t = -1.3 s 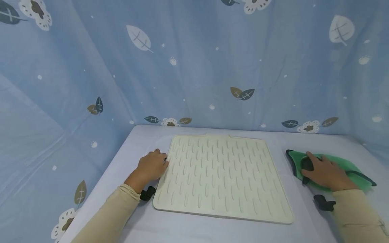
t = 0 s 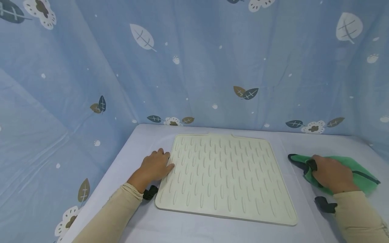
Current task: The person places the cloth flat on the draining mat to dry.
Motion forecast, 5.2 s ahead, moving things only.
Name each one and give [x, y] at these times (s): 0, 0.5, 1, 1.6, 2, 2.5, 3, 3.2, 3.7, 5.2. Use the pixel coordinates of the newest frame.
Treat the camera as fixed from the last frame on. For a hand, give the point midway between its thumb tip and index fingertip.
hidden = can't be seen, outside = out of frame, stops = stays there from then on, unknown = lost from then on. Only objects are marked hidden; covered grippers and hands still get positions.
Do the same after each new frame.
green cloth with dark trim: [340, 170] [332, 169] [317, 170] [305, 164] [300, 160] [295, 159] [287, 159] [282, 160] [266, 158] [227, 162]
right hand: [317, 167] [313, 167] [310, 162] [308, 154] [308, 150] [302, 148] [293, 148] [289, 149] [272, 148] [219, 164]

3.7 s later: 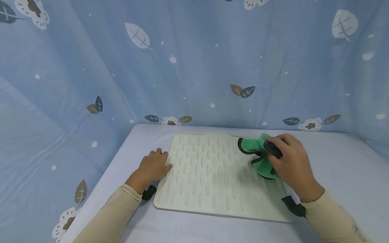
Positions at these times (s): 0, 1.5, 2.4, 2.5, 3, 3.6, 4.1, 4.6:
green cloth with dark trim: [263, 156] [225, 161] [224, 163] stops
left hand: [167, 161] [167, 161] [166, 161] [166, 161] [166, 162] [178, 163] [189, 174] [192, 177]
right hand: [269, 146] [216, 163] [215, 174] [216, 175] [221, 178] [226, 176] [231, 175] [231, 175]

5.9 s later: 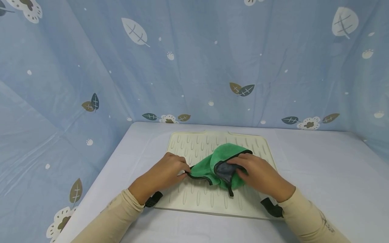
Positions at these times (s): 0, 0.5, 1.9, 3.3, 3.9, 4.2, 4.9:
left hand: [186, 176] [178, 169] [168, 171] [176, 163] stops
right hand: [232, 169] [241, 159] [249, 159] [259, 143] [263, 147] [254, 151] [237, 180]

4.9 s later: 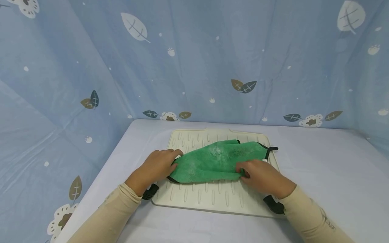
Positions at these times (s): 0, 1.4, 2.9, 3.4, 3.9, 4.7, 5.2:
right hand: [238, 178] [238, 166] [236, 174] [236, 175] [237, 172] [247, 182] [251, 187]

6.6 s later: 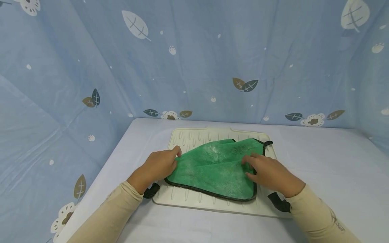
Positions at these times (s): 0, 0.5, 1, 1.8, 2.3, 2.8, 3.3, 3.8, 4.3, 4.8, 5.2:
left hand: [176, 160] [174, 165] [176, 166] [174, 168] [187, 154] [193, 152] [191, 154] [193, 155] [192, 158] [194, 158] [195, 162]
right hand: [243, 171] [244, 173] [245, 179] stops

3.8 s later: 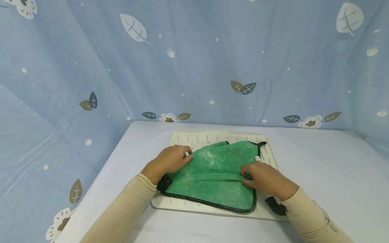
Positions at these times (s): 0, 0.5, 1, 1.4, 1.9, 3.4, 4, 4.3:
left hand: [192, 158] [191, 160] [193, 161] [194, 165] [195, 167] [197, 167] [195, 159] [193, 156]

